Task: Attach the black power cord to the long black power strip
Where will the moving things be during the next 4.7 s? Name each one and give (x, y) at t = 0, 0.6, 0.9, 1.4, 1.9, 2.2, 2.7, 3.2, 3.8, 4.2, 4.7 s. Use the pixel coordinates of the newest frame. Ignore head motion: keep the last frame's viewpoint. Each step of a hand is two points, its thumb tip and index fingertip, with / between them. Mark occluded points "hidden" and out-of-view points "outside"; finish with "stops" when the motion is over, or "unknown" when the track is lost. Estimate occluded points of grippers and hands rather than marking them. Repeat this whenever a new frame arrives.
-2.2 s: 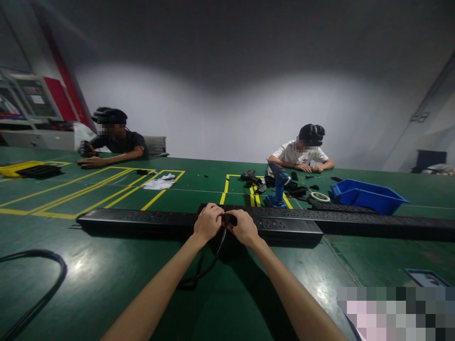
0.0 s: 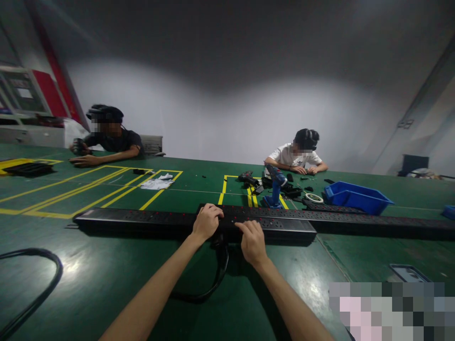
long black power strip: (190, 224) (189, 223) (188, 224) (186, 223) stops
black power cord: (217, 284) (217, 284) (217, 284) (217, 284) (217, 284) (217, 284) (217, 284) (217, 284) (218, 282) (216, 273) (212, 263)
left hand: (217, 215)/(224, 218) (224, 215)/(219, 206) (223, 214)/(218, 207) (217, 215)/(217, 213) stops
right hand: (246, 231)/(236, 224) (305, 226)/(308, 221) (305, 227)/(304, 224) (302, 225)/(301, 224) (298, 225)/(298, 224) (297, 225)/(299, 226) (295, 223)/(297, 225) (276, 223)/(276, 220) (231, 242)/(221, 232) (227, 239)/(222, 227) (231, 225)/(228, 216)

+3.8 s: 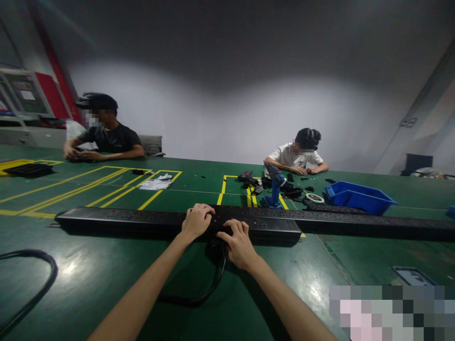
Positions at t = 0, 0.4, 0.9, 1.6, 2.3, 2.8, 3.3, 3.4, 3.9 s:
black power cord: (215, 284) (213, 275) (209, 265) (205, 260) (200, 264) (201, 264) (203, 261) stops
left hand: (209, 214)/(215, 213) (209, 214)/(215, 213) (209, 213)/(215, 213) (208, 214)/(215, 212) (222, 221)/(227, 213) (217, 220)/(227, 212) (237, 201)/(237, 201) (239, 203)/(237, 204) (239, 206)/(237, 207)
right hand: (229, 243)/(218, 233) (224, 240)/(219, 228) (229, 226)/(225, 217) (228, 223)/(223, 213) (232, 227)/(222, 212) (224, 225)/(224, 213) (225, 223)/(225, 219) stops

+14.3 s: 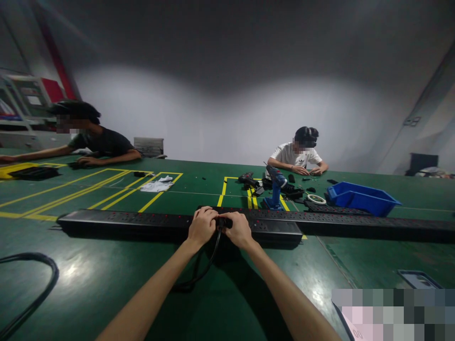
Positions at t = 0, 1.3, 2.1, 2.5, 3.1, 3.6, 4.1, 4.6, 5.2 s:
long black power strip: (181, 226) (179, 227) (177, 227) (178, 226) (175, 227) (173, 228) (170, 228) (167, 227) (165, 227)
black power cord: (207, 268) (207, 269) (212, 277) (201, 293) (204, 299) stops
left hand: (213, 218)/(220, 216) (214, 219)/(220, 217) (214, 219)/(220, 220) (209, 217)/(219, 218) (213, 218)/(219, 218) (220, 216)/(212, 209) (212, 216)/(213, 210) (209, 215)/(212, 209) (206, 214)/(209, 204)
right hand: (223, 227)/(219, 216) (223, 226)/(220, 216) (220, 233)/(219, 223) (206, 251)/(207, 240) (240, 233)/(234, 227) (302, 223)/(299, 222) (292, 221)/(289, 222) (290, 220)/(287, 220) (285, 218)/(283, 217)

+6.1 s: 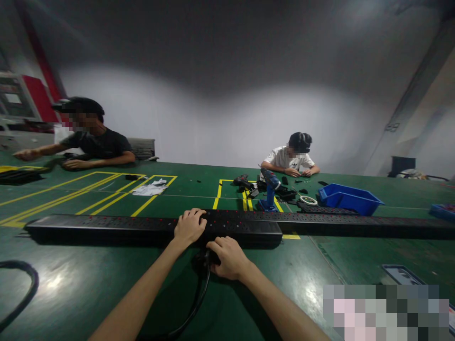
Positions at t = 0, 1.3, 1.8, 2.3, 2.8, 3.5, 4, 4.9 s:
black power cord: (200, 300) (200, 279) (187, 270) (186, 270) (193, 272) (195, 273) (200, 266) (197, 265)
left hand: (203, 219)/(206, 213) (218, 233)/(231, 220) (216, 222)/(223, 212) (217, 224)/(220, 215) (218, 226)/(221, 218) (213, 216)/(221, 214) (237, 204)/(232, 210) (234, 206)/(229, 211)
right hand: (211, 264)/(208, 248) (226, 236)/(227, 222) (229, 236)/(227, 234) (229, 239)/(227, 236) (228, 239)/(226, 236) (212, 250)/(210, 238) (212, 251)/(210, 237) (217, 234)/(217, 226)

